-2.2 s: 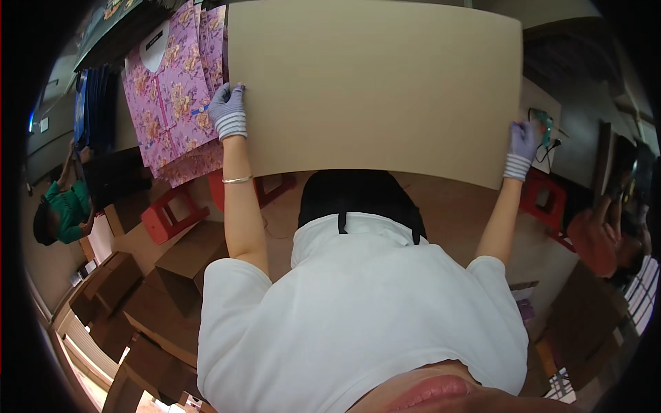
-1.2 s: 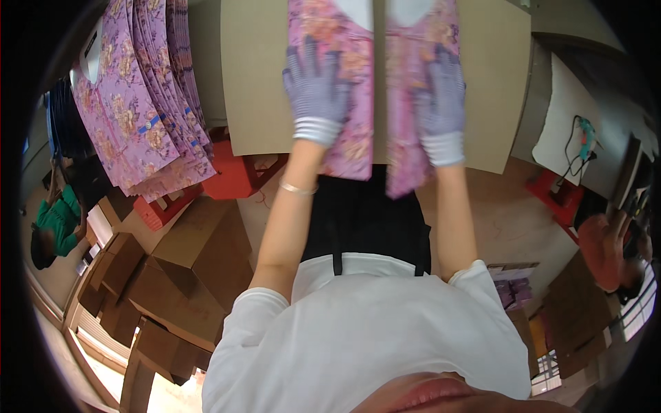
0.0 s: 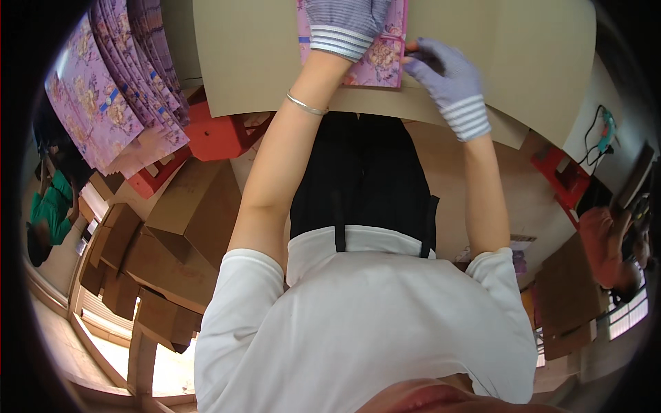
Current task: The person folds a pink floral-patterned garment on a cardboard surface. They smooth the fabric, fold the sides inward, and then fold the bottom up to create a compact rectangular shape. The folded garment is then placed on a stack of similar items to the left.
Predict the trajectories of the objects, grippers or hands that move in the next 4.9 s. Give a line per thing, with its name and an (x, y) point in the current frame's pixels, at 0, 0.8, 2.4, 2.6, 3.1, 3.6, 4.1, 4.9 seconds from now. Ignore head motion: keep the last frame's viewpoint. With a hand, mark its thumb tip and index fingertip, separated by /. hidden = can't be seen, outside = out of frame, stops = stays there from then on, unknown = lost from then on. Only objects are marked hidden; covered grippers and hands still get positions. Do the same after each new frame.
pink floral paper garment with tan backing: (398, 36) (398, 39) (398, 2) outside outside outside outside (402, 9)
left hand: outside (392, 17)/outside unknown
right hand: (405, 60)/(410, 49) (399, 53)/(408, 44) (405, 79)/(423, 58) (407, 71)/(426, 50) (408, 69)/(427, 46) (581, 83)/(588, 81) outside outside

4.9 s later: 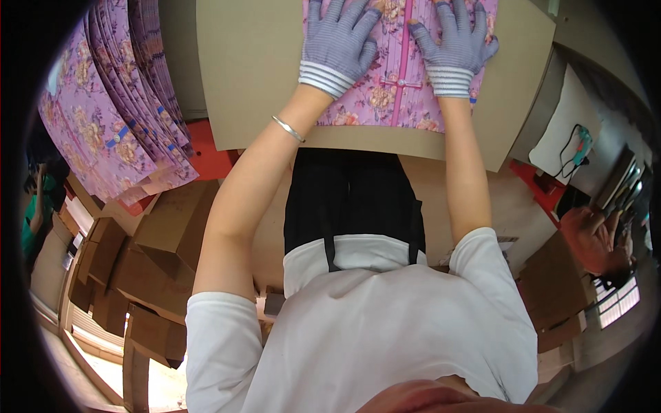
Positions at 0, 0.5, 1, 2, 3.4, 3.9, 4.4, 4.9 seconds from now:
pink floral paper garment with tan backing: (399, 50) (399, 54) (393, 36) (392, 28) (400, 39) (403, 23) (110, 93) (81, 120)
pink floral paper garment with tan backing: (253, 67) (253, 67) (253, 67) (253, 67) (253, 67) (253, 67) (253, 67) (379, 55)
left hand: (369, 43)/(373, 12) (379, 54)/(396, 19) (364, 55)/(389, 28) (364, 46)/(387, 20) (354, 155)/(365, 124) (316, 80)/(300, 67) (90, 180)/(83, 174) (305, 115)/(294, 80)
right hand: (415, 27)/(443, 9) (420, 25)/(445, 7) (439, 10)/outside (399, 108)/(397, 73) (388, 162)/(379, 141) (468, 88)/(464, 86) (226, 154)/(210, 125) (512, 99)/(529, 96)

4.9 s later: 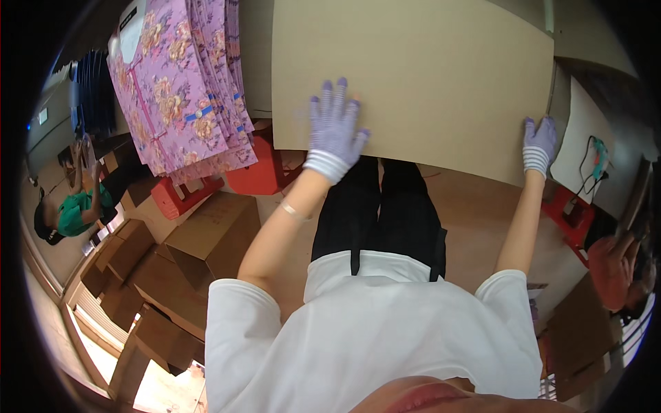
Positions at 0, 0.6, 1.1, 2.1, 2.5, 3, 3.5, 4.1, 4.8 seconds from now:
pink floral paper garment with tan backing: (413, 83) (425, 83) (433, 85) (423, 88) (415, 87) (420, 100) (411, 109) (412, 109) (420, 94)
left hand: (354, 126)/(346, 96) (363, 127)/(360, 96) (263, 87)/(253, 79) (400, 78)/(382, 47) (310, 82)/(311, 60) (361, 43)/(345, 16) (398, 70)/(389, 40) (405, 82)/(400, 48) (407, 108)/(411, 75)
right hand: (529, 120)/(544, 116) (548, 132)/(562, 125) (579, 162)/(584, 156) (461, 81)/(471, 57) (555, 125)/(543, 104) (543, 87)/(554, 75) (415, 107)/(421, 99) (414, 101)/(423, 100) (411, 120)/(424, 100)

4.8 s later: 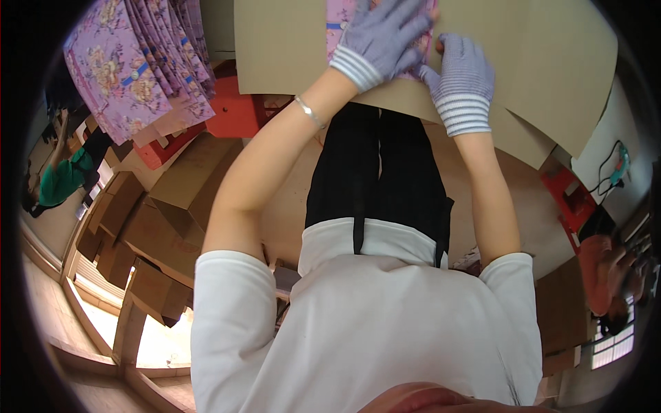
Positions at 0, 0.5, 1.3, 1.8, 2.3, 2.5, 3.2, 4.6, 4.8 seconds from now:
pink floral paper garment with tan backing: (434, 36) outside (436, 3) (435, 23) (429, 27) (435, 18) (436, 0) outside outside
left hand: (417, 51)/(428, 11) (388, 16)/outside (399, 41)/(426, 1) (394, 4)/outside outside outside (399, 2)/outside (405, 12)/outside (404, 12)/outside
right hand: (420, 66)/(440, 45) (417, 79)/(438, 61) (421, 71)/(439, 54) (422, 67)/(438, 51) unknown

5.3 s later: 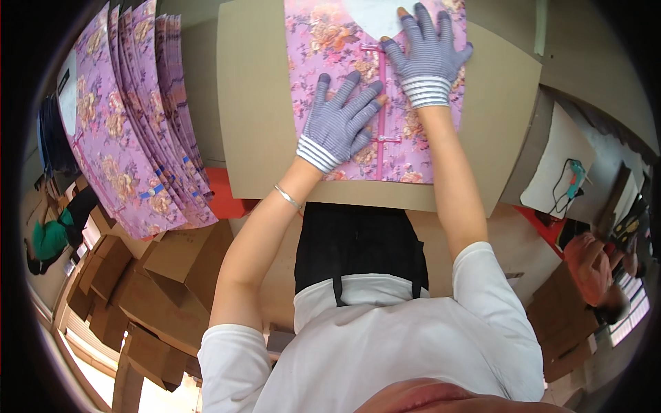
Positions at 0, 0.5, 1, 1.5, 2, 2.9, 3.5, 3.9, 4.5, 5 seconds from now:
pink floral paper garment with tan backing: (379, 88) (377, 92) (376, 100) (378, 116) (376, 114) (126, 139) (111, 153) stops
pink floral paper garment with tan backing: (256, 98) (256, 98) (256, 98) (256, 98) (256, 98) (256, 98) (388, 89) (404, 106) (387, 110) (375, 109)
left hand: (362, 122)/(377, 93) (358, 129)/(375, 100) (353, 123)/(373, 95) (344, 152)/(367, 128) (346, 158)/(368, 136) (95, 193)/(85, 184) (302, 176)/(295, 146) (287, 149)/(267, 118) (317, 172)/(307, 135) (284, 144)/(273, 100)
right hand: (389, 44)/(408, 14) (406, 85)/(400, 51) (401, 96)/(397, 61) (401, 213)/(399, 182) (440, 27)/outside (227, 204)/(208, 158) (507, 145)/(524, 143) (539, 214)/(551, 213) (493, 177)/(505, 147) (478, 140)/(479, 115)

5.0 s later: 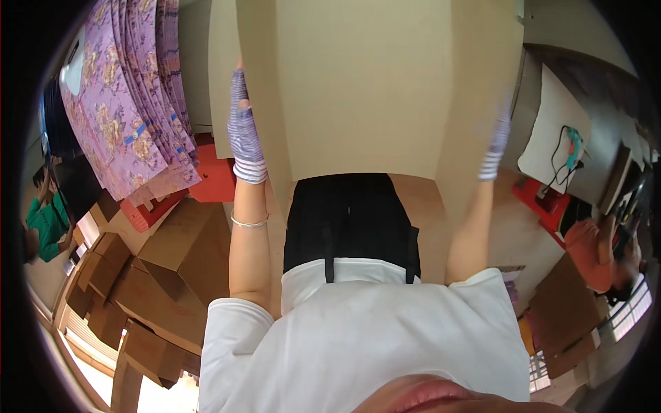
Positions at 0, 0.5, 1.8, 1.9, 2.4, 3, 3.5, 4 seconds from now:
pink floral paper garment with tan backing: (364, 83) (368, 91) (392, 105) (392, 106) (395, 104) (388, 52) (384, 63) (385, 69)
left hand: (263, 89)/(256, 57) (319, 101)/(282, 57) (368, 104)/(366, 69) (368, 110)/(366, 77) (368, 112)/(367, 76) (359, 94)/(367, 58) outside (362, 138)/(371, 102)
right hand: (462, 84)/(461, 63) (471, 93)/(474, 68) (386, 115)/(394, 99) (387, 114)/(396, 100) (384, 115)/(396, 98) (387, 140)/(400, 117) (386, 144)/(398, 120) (385, 134)/(398, 111)

